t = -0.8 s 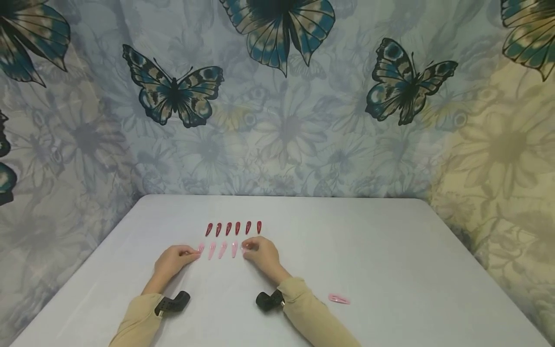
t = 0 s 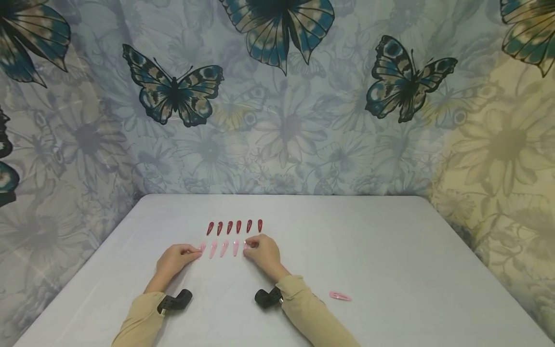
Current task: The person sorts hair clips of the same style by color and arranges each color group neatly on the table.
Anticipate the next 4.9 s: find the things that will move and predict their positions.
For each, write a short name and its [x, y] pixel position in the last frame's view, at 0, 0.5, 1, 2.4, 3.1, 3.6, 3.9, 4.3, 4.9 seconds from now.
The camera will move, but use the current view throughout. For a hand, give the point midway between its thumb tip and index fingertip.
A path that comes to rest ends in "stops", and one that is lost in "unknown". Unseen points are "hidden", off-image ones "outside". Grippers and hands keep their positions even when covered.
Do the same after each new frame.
pink snap hair clip: [340, 296] [340, 296] [340, 296] [340, 296] [338, 293] [337, 289] [337, 290] [333, 288] [311, 269]
right hand: [253, 249] [256, 244] [278, 238] [341, 291] [344, 296] [345, 288] [344, 286] [340, 288] [319, 272]

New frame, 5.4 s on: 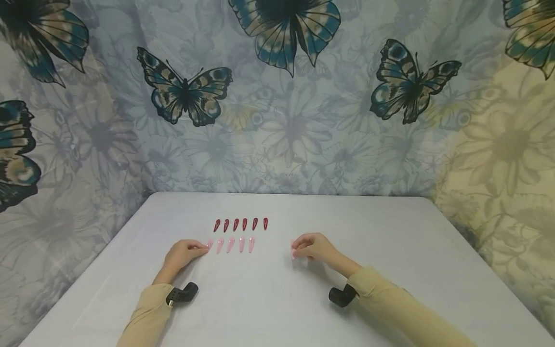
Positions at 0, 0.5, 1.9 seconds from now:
pink snap hair clip: [293, 252] [271, 244] [263, 243]
right hand: [300, 252] [279, 244] [271, 246]

